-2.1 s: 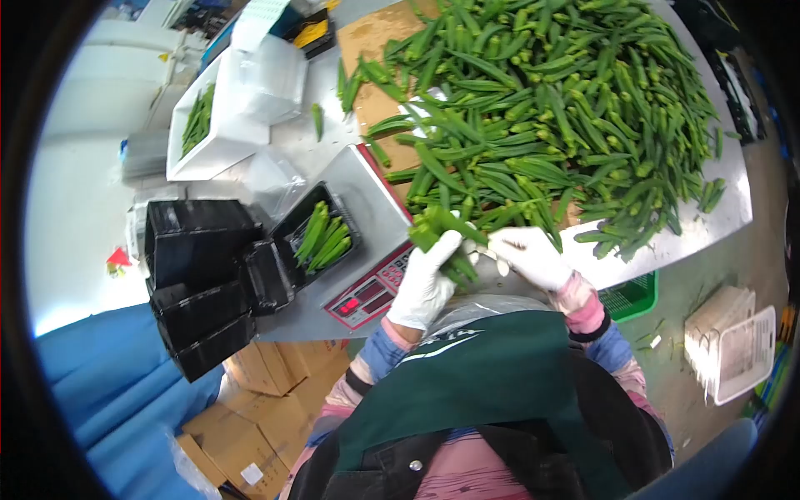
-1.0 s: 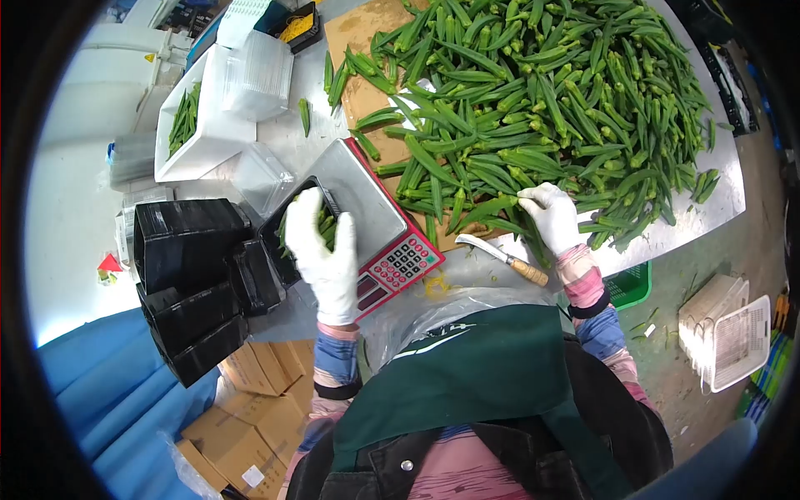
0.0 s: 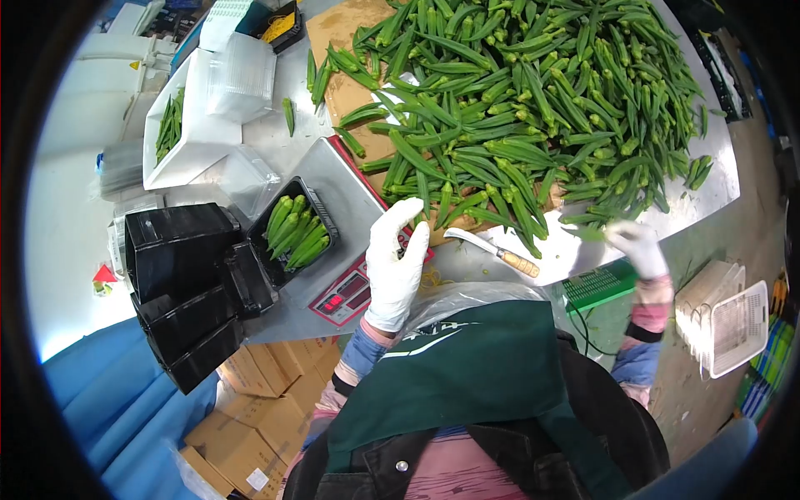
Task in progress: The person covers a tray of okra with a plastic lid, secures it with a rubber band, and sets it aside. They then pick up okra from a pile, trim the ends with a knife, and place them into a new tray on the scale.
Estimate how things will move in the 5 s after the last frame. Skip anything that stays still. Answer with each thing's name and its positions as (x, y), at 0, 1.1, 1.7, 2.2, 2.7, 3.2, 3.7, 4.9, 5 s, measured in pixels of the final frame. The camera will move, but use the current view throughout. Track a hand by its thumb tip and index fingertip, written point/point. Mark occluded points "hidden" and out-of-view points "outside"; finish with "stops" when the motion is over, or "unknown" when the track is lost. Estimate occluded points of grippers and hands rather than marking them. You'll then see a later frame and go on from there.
okra pod: hidden (489, 207) (420, 217) (403, 233) (400, 229) (406, 227) (410, 226) (455, 246) (448, 241)
left hand: (422, 230)/(412, 207) (451, 234)/(452, 213) (417, 218)/(428, 206) (400, 232)/(409, 224) (399, 230)/(409, 222) (405, 227)/(414, 219) (410, 226)/(419, 216) (474, 261)/(476, 246) (467, 256)/(471, 242)
right hand: (608, 235)/(605, 234) (509, 232)/(504, 235) (493, 221)/(488, 219) (498, 194)/(503, 184) (497, 187)/(504, 180) (513, 146)/(515, 134) (511, 214)/(504, 198) (477, 253)/(468, 242) (477, 246)/(469, 236)

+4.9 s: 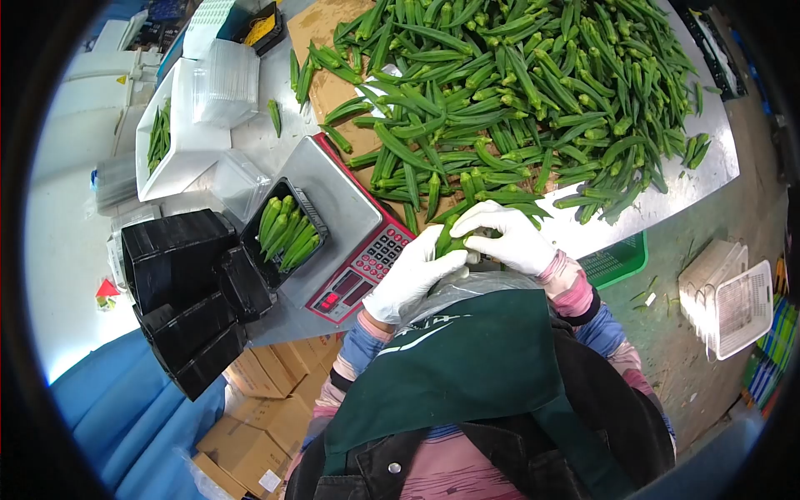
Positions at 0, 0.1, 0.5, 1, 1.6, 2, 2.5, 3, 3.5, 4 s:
okra pod: (445, 237) (438, 233) (423, 225) (277, 210) stops
okra pod: (459, 239) (455, 238) (439, 236) (286, 212) stops
left hand: (463, 252)/(465, 236) (456, 247)/(460, 232) (436, 239)/(442, 217) (278, 247)/(263, 226) (221, 315)/(217, 303) (221, 291)/(220, 280) (290, 249)/(256, 221) (289, 251)/(256, 221) (293, 260)/(261, 228) (296, 256)/(264, 221)
right hand: (467, 244)/(457, 233) (466, 236)/(458, 226) (490, 208)/(479, 195) (483, 237)/(474, 229) (452, 265)/(449, 258) (437, 284)/(436, 272) (448, 298)/(449, 285) (432, 305)/(438, 292) (426, 217)/(434, 205) (448, 75)/(453, 69)

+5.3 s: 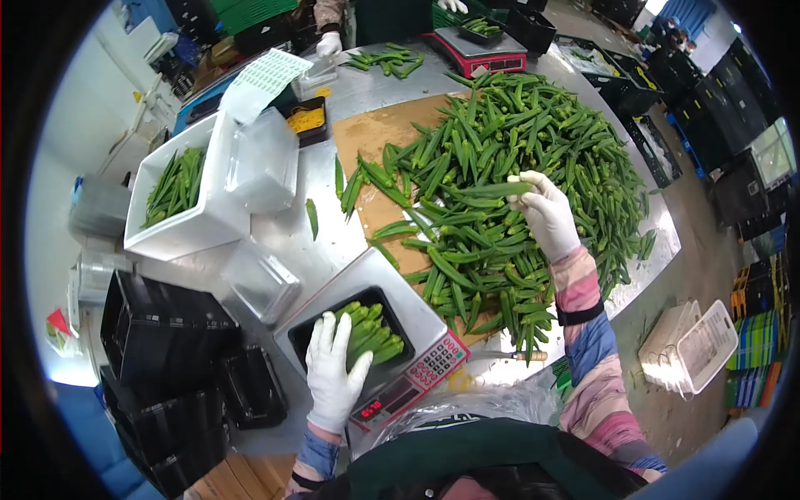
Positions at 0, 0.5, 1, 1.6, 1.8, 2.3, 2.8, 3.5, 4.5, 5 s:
long okra pod: (495, 190) (440, 306) (364, 348) stops
left hand: (364, 358)/(344, 319) (349, 405)/(326, 385) (286, 436)/(262, 427) (254, 411)/(233, 396) (220, 356)/(204, 335) (259, 240)/(245, 236) (261, 282)/(240, 293) (282, 265)/(228, 280) (284, 257)/(233, 272) (282, 261)/(238, 264)
right hand: (524, 195)/(520, 177) (470, 322)/(461, 302) (433, 336)/(415, 327) (402, 373)/(393, 368) (380, 381)/(367, 367) (383, 377)/(371, 365) (392, 371)/(376, 365) (415, 365)/(402, 358) (418, 364)/(407, 356) unknown

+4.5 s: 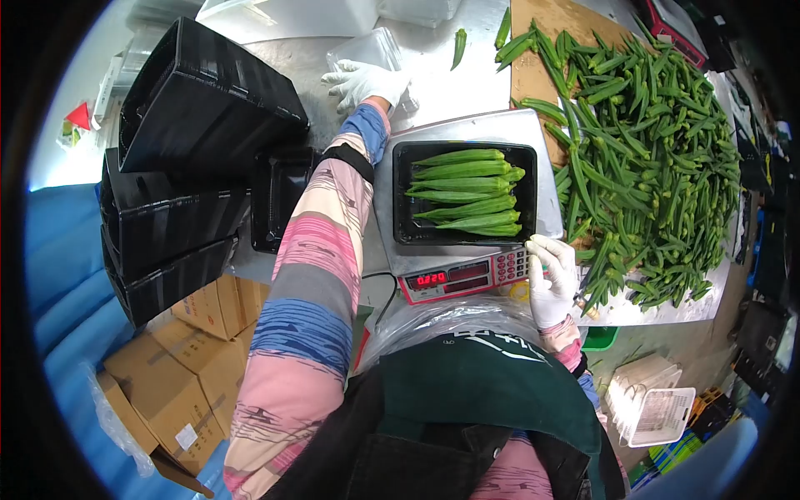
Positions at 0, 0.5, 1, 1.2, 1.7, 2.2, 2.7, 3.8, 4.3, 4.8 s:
clear plastic lid: (369, 67) (369, 67) (368, 69) (367, 71) (366, 71) (375, 65) (395, 71) (464, 74) (515, 37) (580, 248)
left hand: (412, 70)/(336, 62) (407, 73)/(347, 56) (395, 80)/(360, 58) (394, 80)/(359, 57) (392, 80)/(360, 59) (412, 75)/(349, 44) (420, 80)/(371, 45) (454, 89)/(453, 79) (490, 41)/(484, 35) (542, 215)/(552, 193)

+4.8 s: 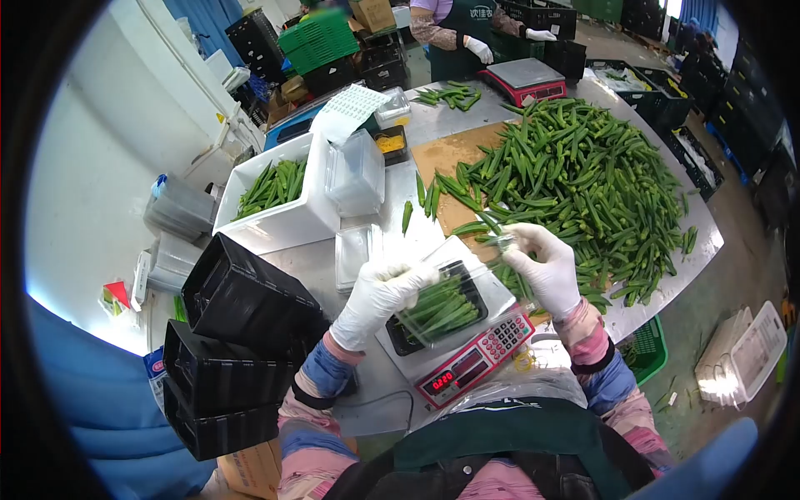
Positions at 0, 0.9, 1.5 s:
clear plastic lid: (450, 278) (485, 294) (513, 280)
left hand: (424, 276)/(428, 265) (471, 336)/(480, 283) (508, 335)/(504, 291)
right hand: (506, 254)/(509, 227) (483, 358)/(475, 350) (491, 355)/(494, 345)

